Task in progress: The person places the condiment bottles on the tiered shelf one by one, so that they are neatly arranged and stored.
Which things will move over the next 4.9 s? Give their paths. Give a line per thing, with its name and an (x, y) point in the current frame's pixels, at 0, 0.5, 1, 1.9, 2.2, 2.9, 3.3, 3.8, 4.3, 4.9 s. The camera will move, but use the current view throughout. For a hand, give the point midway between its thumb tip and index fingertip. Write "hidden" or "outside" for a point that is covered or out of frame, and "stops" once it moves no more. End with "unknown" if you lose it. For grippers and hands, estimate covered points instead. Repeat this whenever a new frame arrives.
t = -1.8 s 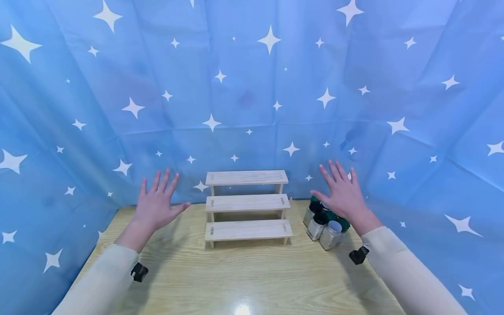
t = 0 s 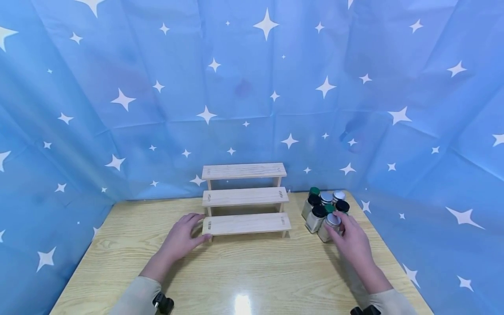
silver-lidded jar of beige spice: (329, 227) (328, 229) (327, 215) (270, 179) (245, 167) (219, 160) stops
right hand: (335, 221) (335, 222) (334, 210) (272, 167) (246, 156) (218, 148) (217, 150) (216, 149) (250, 163) (309, 196)

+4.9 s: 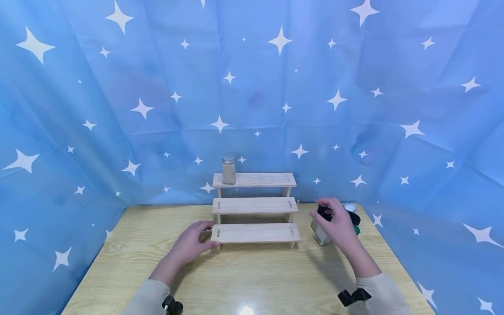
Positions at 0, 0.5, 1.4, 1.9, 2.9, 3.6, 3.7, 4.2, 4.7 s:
black-lidded jar of white seasoning: (321, 231) (321, 231) (320, 234) (320, 226) (294, 186) (265, 167) (264, 167) (257, 168) (257, 168)
right hand: (319, 207) (332, 219) (327, 226) (325, 218) (299, 176) (269, 159) (267, 159) (259, 161) (260, 160)

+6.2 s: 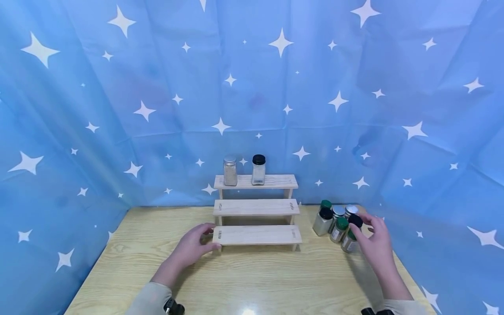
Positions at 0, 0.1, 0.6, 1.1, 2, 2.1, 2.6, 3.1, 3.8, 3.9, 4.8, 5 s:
green-capped spice bottle: (350, 240) (350, 240) (350, 240) (348, 239) (345, 222) (342, 218) (324, 195) (301, 178) (285, 170) stops
right hand: (361, 220) (362, 224) (358, 232) (355, 234) (352, 216) (350, 212) (329, 188) (306, 172) (289, 163) (287, 164) (297, 171) (307, 179)

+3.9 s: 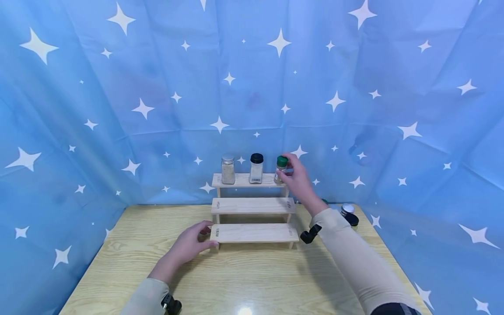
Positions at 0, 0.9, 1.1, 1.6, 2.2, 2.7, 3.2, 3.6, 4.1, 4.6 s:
black-lidded jar of yellow spice: (349, 224) (349, 224) (349, 224) (349, 224) (349, 224) (348, 228) (349, 229) (359, 224) (352, 215) (315, 202)
right hand: (285, 163) (294, 170) (304, 178) (336, 197) (359, 218) (355, 224) (355, 224) (365, 221) (357, 211) (320, 198)

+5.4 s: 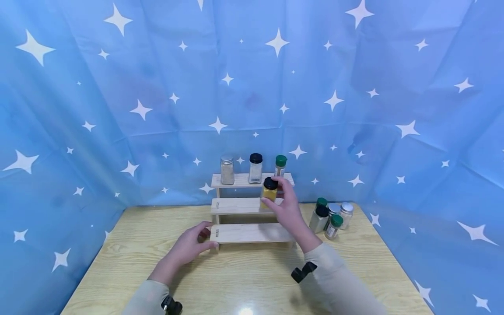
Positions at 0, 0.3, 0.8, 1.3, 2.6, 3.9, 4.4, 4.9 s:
black-lidded jar of yellow spice: (269, 193) (255, 194) (239, 195) (229, 195) (225, 197) stops
right hand: (272, 188) (258, 189) (242, 190) (231, 190) (236, 195) (345, 221) stops

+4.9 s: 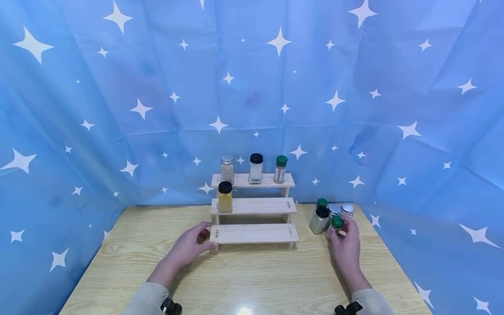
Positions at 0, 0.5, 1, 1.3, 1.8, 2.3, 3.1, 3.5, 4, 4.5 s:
green-capped spice bottle: (334, 228) (326, 219) (292, 204) (274, 199) (258, 197) stops
right hand: (343, 224) (334, 215) (299, 199) (280, 193) (264, 192) (261, 192) (267, 194) (292, 204) (324, 212) (324, 214)

